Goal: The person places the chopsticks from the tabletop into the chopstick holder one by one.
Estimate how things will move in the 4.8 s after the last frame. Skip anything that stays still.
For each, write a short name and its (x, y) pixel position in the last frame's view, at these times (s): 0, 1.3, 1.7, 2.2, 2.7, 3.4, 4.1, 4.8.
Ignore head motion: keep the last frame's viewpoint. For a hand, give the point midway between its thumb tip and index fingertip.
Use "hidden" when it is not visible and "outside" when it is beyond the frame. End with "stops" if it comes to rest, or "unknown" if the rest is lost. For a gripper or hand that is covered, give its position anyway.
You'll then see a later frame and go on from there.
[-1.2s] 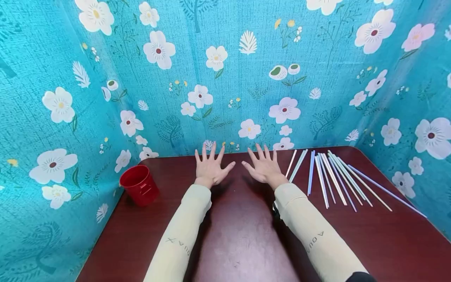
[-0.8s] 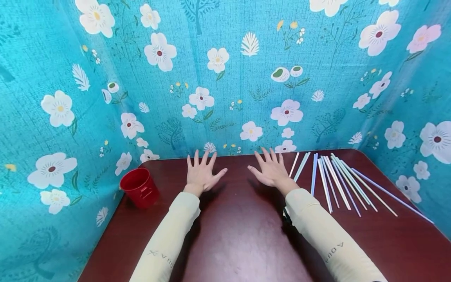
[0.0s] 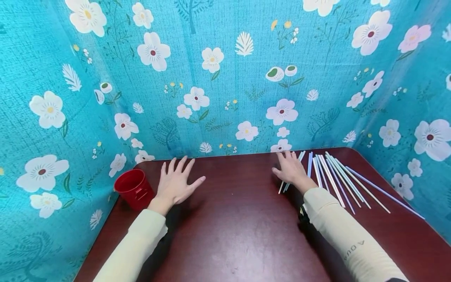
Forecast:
red plastic holder cup: (135, 189) (135, 189) (135, 190) (135, 190) (139, 190) (155, 189) (182, 188) (195, 186)
left hand: (201, 169) (119, 180) (126, 184) (134, 183) (138, 182) (155, 182) (184, 182) (197, 180)
right hand: (279, 160) (294, 165) (295, 162) (294, 163) (293, 165) (290, 170) (292, 171) (290, 166)

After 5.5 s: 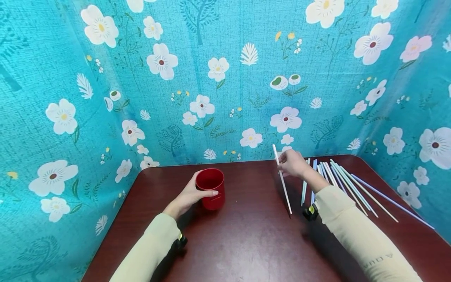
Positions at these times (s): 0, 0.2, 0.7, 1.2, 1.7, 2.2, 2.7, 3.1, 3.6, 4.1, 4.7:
red plastic holder cup: (211, 189) (214, 188) (221, 186) (231, 188) (238, 188) (243, 188) stops
white chopstick: (283, 179) (276, 173) (266, 160) (257, 145) (251, 148) (248, 166) (243, 170) (242, 170) (238, 169) stops
left hand: (215, 182) (218, 180) (225, 178) (238, 181) (245, 180) stops
right hand: (282, 165) (277, 159) (268, 148) (262, 135) (256, 138) (250, 154) (244, 161) (244, 163) (249, 162) (271, 153) (299, 165)

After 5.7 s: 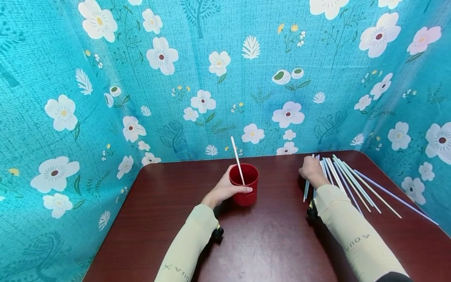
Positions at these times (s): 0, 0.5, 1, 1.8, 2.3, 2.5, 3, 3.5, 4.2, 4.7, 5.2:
light blue chopstick: (307, 183) (307, 182) (306, 182) (299, 182) (292, 178) (290, 174) (282, 158) (273, 141) (263, 139) (256, 155) (252, 164)
right hand: (309, 169) (310, 168) (307, 172) (301, 172) (295, 167) (292, 164) (285, 147) (276, 133) (267, 132) (260, 146) (254, 158)

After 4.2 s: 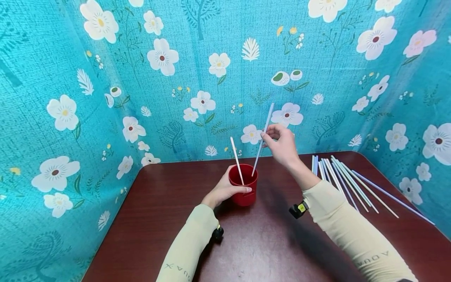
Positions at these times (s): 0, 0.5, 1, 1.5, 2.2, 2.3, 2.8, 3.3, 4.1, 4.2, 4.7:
light blue chopstick: (263, 139) (255, 155) (251, 165) (248, 167) (240, 166) stops
pale green chopstick: (313, 165) (313, 165) (313, 165) (313, 165) (313, 165) (313, 165) (313, 165) (313, 165) (313, 179) (311, 177) (307, 178)
right hand: (266, 132) (260, 146) (253, 158) (251, 161) (262, 153) (267, 152) (289, 153) (305, 162) (311, 169) (311, 170) (304, 172)

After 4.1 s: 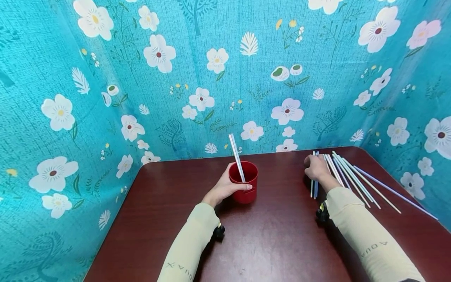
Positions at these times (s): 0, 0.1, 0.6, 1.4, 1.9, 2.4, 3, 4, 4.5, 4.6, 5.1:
pale green chopstick: (312, 179) (311, 176) (306, 177) (299, 181) (296, 183) (291, 173) (282, 155) (261, 142) (259, 153) (259, 153) (255, 162)
right hand: (312, 166) (312, 166) (305, 169) (297, 177) (296, 181) (290, 168) (283, 151) (264, 140) (262, 150) (262, 152) (258, 160)

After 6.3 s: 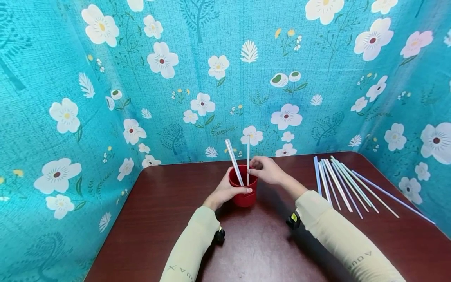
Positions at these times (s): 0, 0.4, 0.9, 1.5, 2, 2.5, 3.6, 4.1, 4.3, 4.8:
lavender blue chopstick: (318, 178) (318, 178) (318, 178) (320, 188) (320, 187) (317, 189) (305, 187) (295, 177) (291, 171) (283, 150)
right hand: (252, 169) (270, 164) (298, 166) (318, 174) (318, 178) (314, 179) (301, 181) (290, 170) (286, 164) (282, 145)

